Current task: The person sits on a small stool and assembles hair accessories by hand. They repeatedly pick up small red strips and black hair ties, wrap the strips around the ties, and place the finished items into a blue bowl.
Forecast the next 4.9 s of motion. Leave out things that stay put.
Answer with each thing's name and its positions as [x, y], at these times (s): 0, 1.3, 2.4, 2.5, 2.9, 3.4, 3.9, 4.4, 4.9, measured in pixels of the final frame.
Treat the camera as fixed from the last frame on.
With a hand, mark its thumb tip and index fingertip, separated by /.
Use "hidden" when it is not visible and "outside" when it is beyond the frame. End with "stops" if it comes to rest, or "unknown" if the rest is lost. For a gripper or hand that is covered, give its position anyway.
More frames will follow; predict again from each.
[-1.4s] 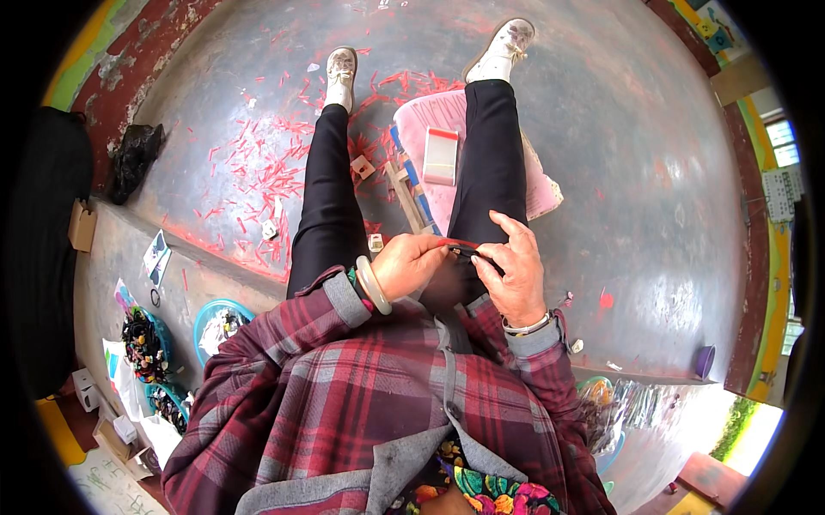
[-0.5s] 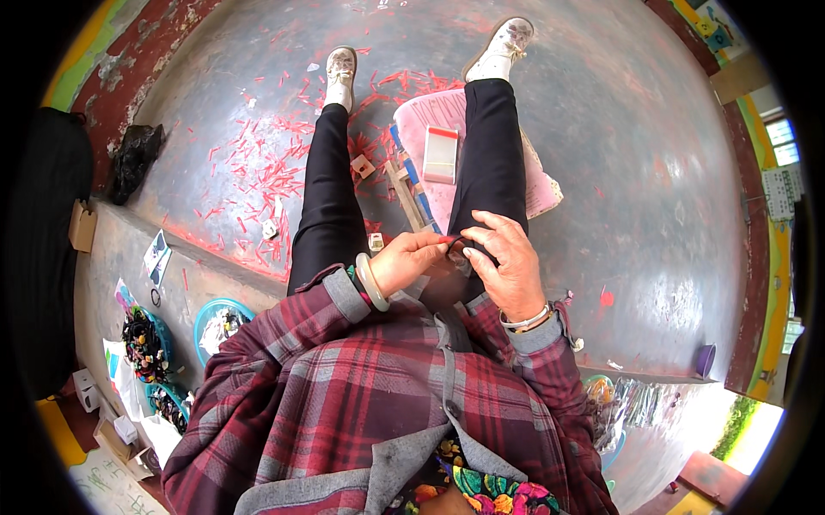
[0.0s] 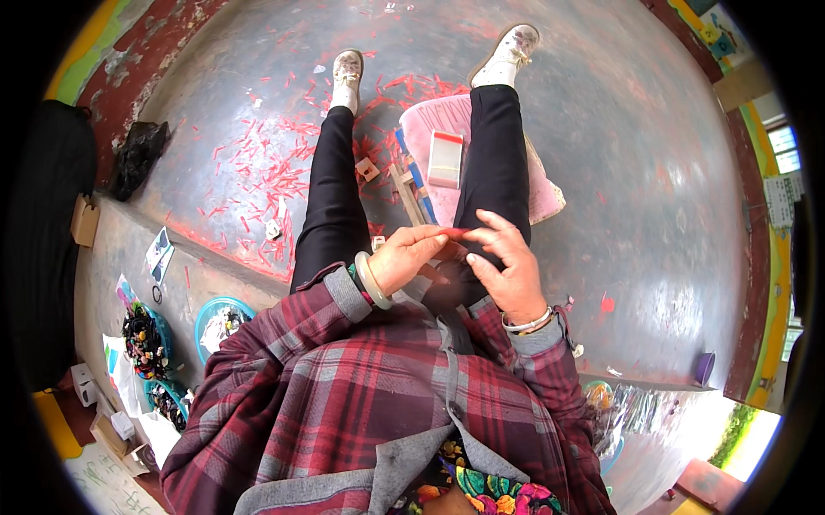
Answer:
clear plastic bag: [446, 260] [389, 217] [410, 245] [411, 247] hidden hidden hidden [416, 253] [414, 263]
black hair tie: [450, 255] [397, 229] hidden hidden hidden hidden hidden hidden hidden
red peel-off strip: [452, 233] [386, 190] hidden hidden hidden hidden hidden [421, 224] [434, 224]
left hand: [442, 235]/[463, 235] [374, 194]/[387, 191] [411, 225]/[417, 215] [413, 228]/[417, 217] [412, 240]/[417, 237] [410, 246]/[412, 246] [410, 243]/[416, 242] [411, 231]/[419, 230] [413, 239]/[418, 228]
right hand: [474, 257]/[475, 234] [413, 197]/[407, 204] [420, 222]/[420, 209] [420, 224]/[421, 213] [420, 233]/[424, 232] [416, 239]/[424, 239] [419, 235]/[425, 235] [431, 230]/[431, 220] [421, 236]/[426, 230]

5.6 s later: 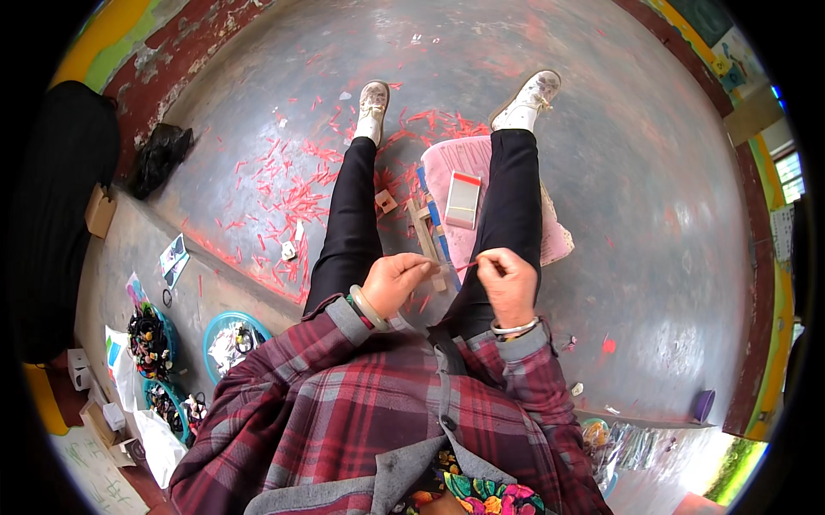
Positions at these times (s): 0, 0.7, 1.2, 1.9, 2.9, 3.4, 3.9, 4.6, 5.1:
clear plastic bag: [423, 291] [416, 284] [415, 279] [431, 265] [441, 285] [443, 295] [440, 281] [442, 285] [441, 294]
black hair tie: hidden [418, 280] [420, 281] [436, 278] [441, 297] [443, 302] [439, 290] [442, 292] [440, 303]
left hand: [423, 266]/[432, 268] [409, 256]/[419, 257] [411, 255]/[421, 256] [413, 239]/[427, 244] [433, 265]/[444, 267] [422, 258]/[440, 264] [426, 258]/[434, 260] [431, 263]/[440, 266] [441, 283]/[443, 285]
right hand: [484, 259]/[482, 260] [590, 292]/[585, 289] [590, 285]/[588, 275] [498, 253]/[492, 242] [457, 273]/[453, 264] [462, 278]/[454, 271] [471, 265]/[467, 244] [460, 270]/[460, 272] [452, 280]/[455, 281]

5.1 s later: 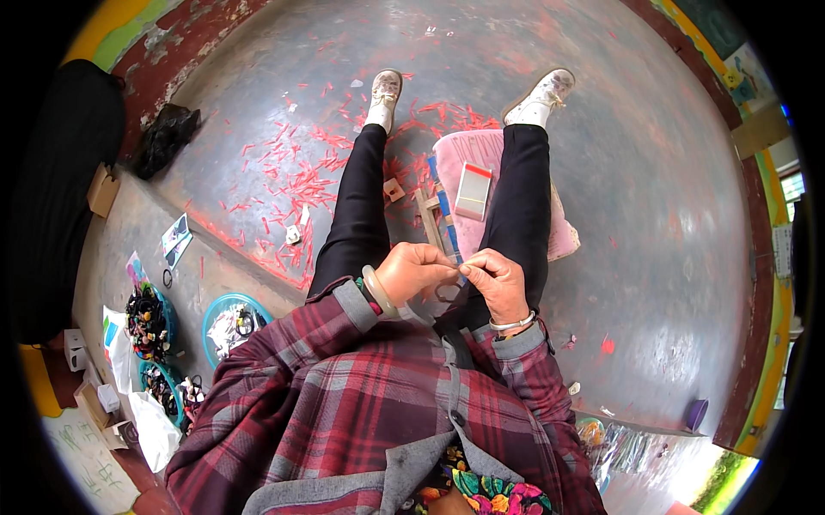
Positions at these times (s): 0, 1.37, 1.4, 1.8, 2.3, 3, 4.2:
clear plastic bag: [449, 283] [229, 358] [231, 357] [246, 356] hidden hidden hidden
black hair tie: [447, 292] [230, 361] [233, 361] [247, 358] hidden hidden hidden
blue bowl of bagged hair ties: [236, 327] [236, 327] [236, 327] [236, 327] [217, 319] [196, 286] [196, 286]
left hand: [450, 271]/[452, 273] [215, 338]/[218, 338] [217, 341]/[219, 340] [227, 374]/[226, 371] [224, 358]/[225, 356] [232, 362]/[231, 360] [188, 373]/[183, 373]
right hand: [463, 269]/[465, 270] [475, 247]/[471, 254] [475, 247]/[470, 254] [471, 249]/[468, 255] [470, 251]/[465, 258] [467, 255]/[463, 260] [464, 256]/[461, 261]

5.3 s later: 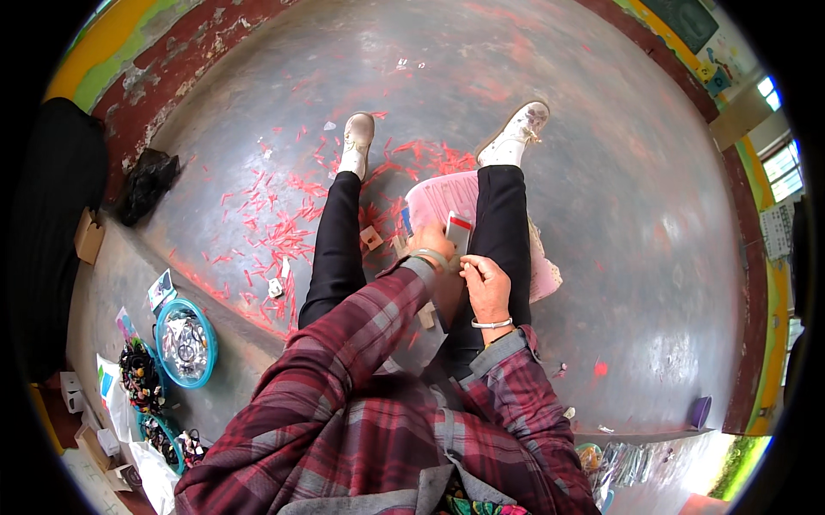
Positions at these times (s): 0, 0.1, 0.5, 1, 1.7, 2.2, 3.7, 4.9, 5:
stack of clear bags with red strips: [456, 238] [449, 239] [433, 277] [435, 292] [412, 301] [420, 311] [422, 278] [413, 330] [413, 330]
left hand: [451, 244]/[441, 231] [446, 244]/[436, 232] [430, 271]/[434, 265] [428, 286]/[435, 278] [400, 265]/[439, 279] [407, 271]/[451, 290] [413, 279]/[424, 264] [421, 313]/[425, 315] [421, 313]/[424, 315]
right hand: [467, 265]/[466, 260] [467, 265]/[465, 259] [455, 265]/[450, 261] [450, 277]/[441, 272] [452, 280]/[448, 266] [443, 283]/[445, 279] [444, 291]/[440, 273] [435, 297]/[438, 287] [435, 299]/[437, 285]

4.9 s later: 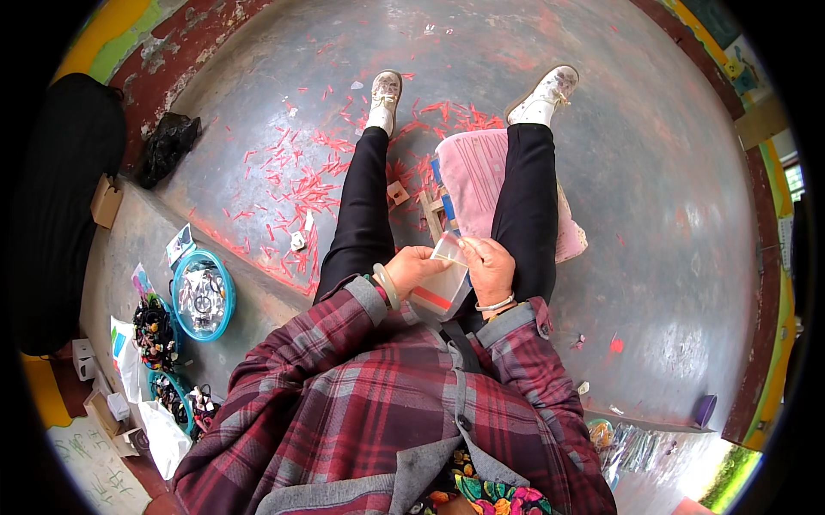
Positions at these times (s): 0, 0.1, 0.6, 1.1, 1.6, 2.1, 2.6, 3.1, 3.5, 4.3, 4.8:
stack of clear bags with red strips: [441, 276] [441, 276] [440, 276] [442, 278] [437, 281] [438, 278] [441, 275] [440, 279] [440, 278] [441, 271] [472, 188]
clear plastic bag with red strip: hidden hidden hidden hidden hidden hidden hidden hidden hidden [482, 242] [524, 218]
left hand: [449, 261]/[451, 265] [448, 261]/[451, 265] [447, 263]/[450, 266] [448, 265]/[449, 267] [445, 265]/[449, 269] [445, 265]/[448, 268] [445, 271]/[451, 263] [445, 271]/[450, 267] [446, 272]/[450, 266] [444, 270]/[450, 260] [471, 187]/[474, 177]
right hand: [463, 245]/[467, 236] [463, 247]/[466, 233] [463, 249]/[467, 239] [460, 253]/[464, 250] [456, 263]/[454, 244] [457, 257]/[460, 247] [464, 254]/[466, 250] [464, 264]/[465, 252] [466, 258]/[470, 251] [513, 231]/[512, 232] [555, 224]/[552, 224]

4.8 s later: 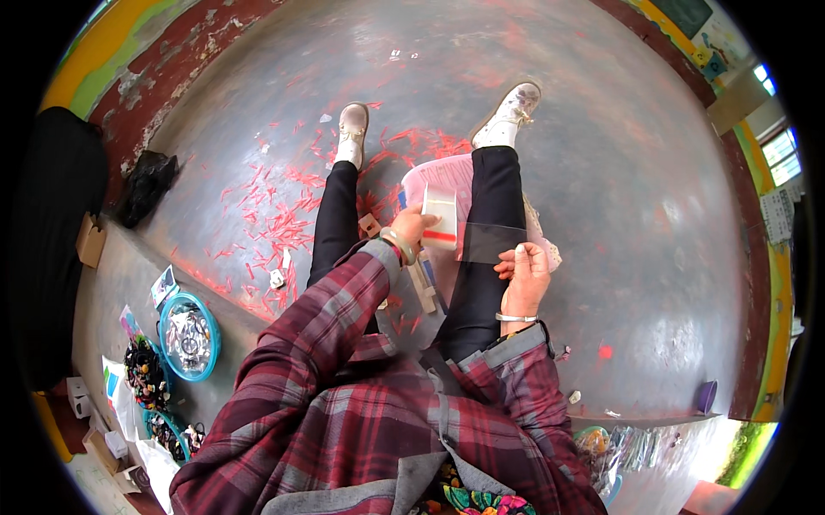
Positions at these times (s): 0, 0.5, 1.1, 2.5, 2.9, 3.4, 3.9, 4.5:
clear plastic bag with red strip: [491, 243] [475, 250] [436, 277] [442, 277] [439, 273] [438, 271] [445, 267] [438, 304]
left hand: [437, 216]/[441, 206] [436, 257]/[437, 224] [423, 262]/[427, 268] [432, 284]/[439, 291] [426, 279]/[427, 281] [429, 283]/[423, 287] [428, 278]/[425, 273] [443, 289]/[451, 281]
right hand: [523, 246]/[520, 246] [506, 253]/[501, 254] [476, 273]/[458, 270] [445, 293]/[450, 293] [441, 296]/[443, 291] [439, 296]/[435, 294] [448, 289]/[453, 291] [449, 295]/[458, 294]

